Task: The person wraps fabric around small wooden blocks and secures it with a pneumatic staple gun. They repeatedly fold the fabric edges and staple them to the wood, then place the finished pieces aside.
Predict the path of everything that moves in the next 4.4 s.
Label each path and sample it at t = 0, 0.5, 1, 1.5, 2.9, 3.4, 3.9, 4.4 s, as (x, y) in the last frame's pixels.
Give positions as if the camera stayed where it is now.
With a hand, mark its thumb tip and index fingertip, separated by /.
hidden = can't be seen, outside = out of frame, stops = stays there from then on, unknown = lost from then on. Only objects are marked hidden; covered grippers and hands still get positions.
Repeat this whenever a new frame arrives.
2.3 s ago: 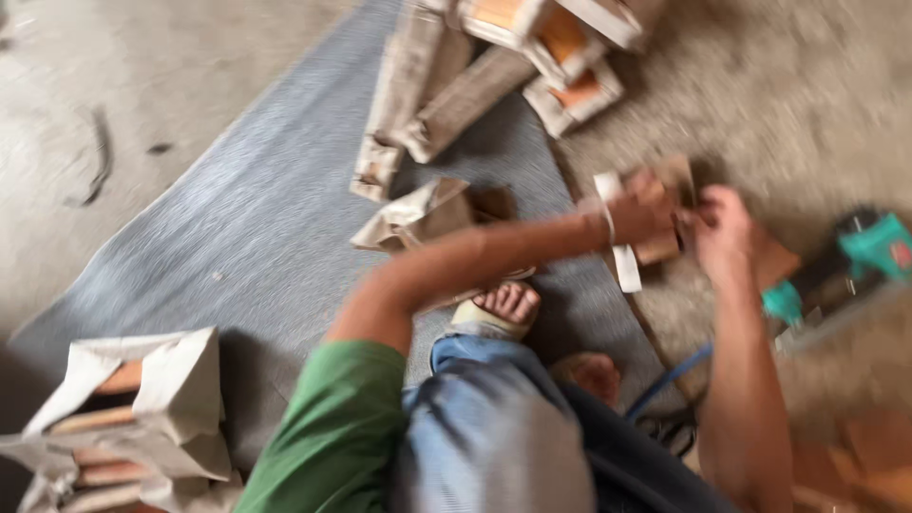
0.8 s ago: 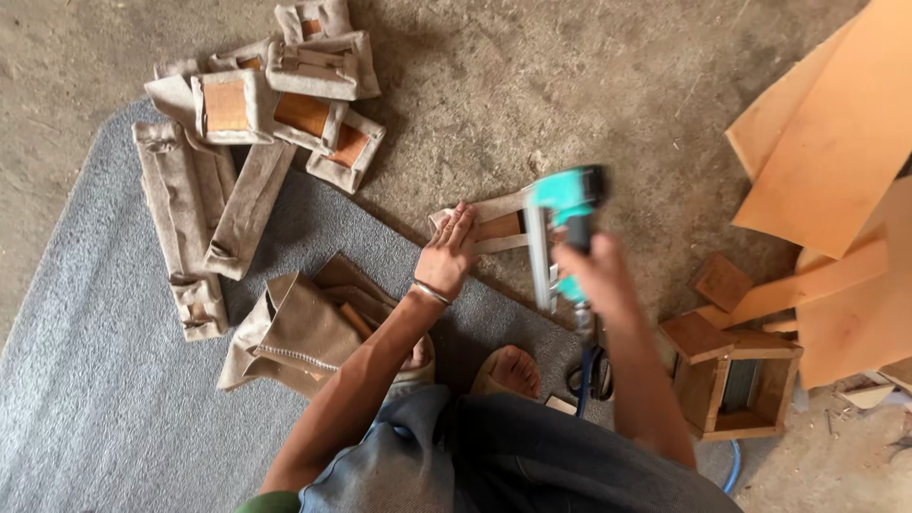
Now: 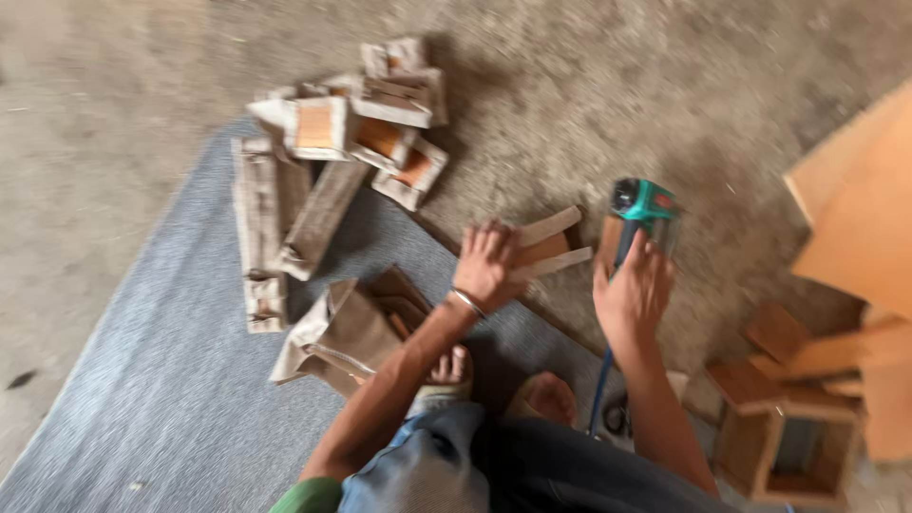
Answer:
teal pneumatic staple gun: (641, 228) (639, 228) (639, 228) (639, 228) (639, 228) (639, 228) (649, 248) (571, 275)
small wooden block wrapped in beige fabric: (539, 248) (539, 263) (536, 284) (536, 292) (532, 218) (533, 209) stops
left hand: (524, 275)/(516, 223) (519, 276)/(507, 245) (522, 287)/(521, 268) (528, 290)/(521, 285) (510, 253)/(501, 242) (522, 255)/(541, 243) (518, 256)/(536, 242) (516, 246)/(531, 236)
right hand: (603, 256)/(637, 224) (546, 275)/(565, 253) (560, 294)/(569, 278) (556, 299)/(564, 292) (546, 252)/(553, 250) (572, 230)/(592, 219) (625, 264)/(649, 247) (566, 303)/(582, 295)

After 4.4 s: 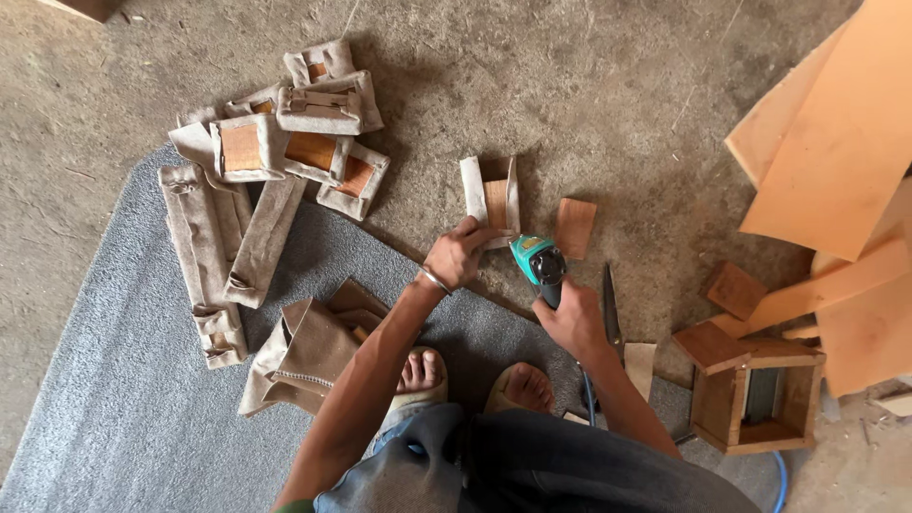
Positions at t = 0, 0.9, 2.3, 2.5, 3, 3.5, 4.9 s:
teal pneumatic staple gun: (542, 271) (524, 267) (624, 255) stops
small wooden block wrapped in beige fabric: (493, 202) (502, 205) (507, 255) (507, 263) (508, 267) (500, 272) (495, 228)
left hand: (484, 248)/(497, 237) (431, 223)/(428, 210) (484, 269)/(477, 252) (488, 273)/(484, 259) (490, 269)/(491, 257) (487, 266)/(479, 269) (481, 264)/(508, 258)
right hand: (541, 299)/(555, 289) (528, 297)/(535, 284) (524, 271)/(535, 257) (529, 277)/(537, 263) (526, 276)/(530, 263) (520, 274)/(519, 268) (512, 257)/(521, 255)

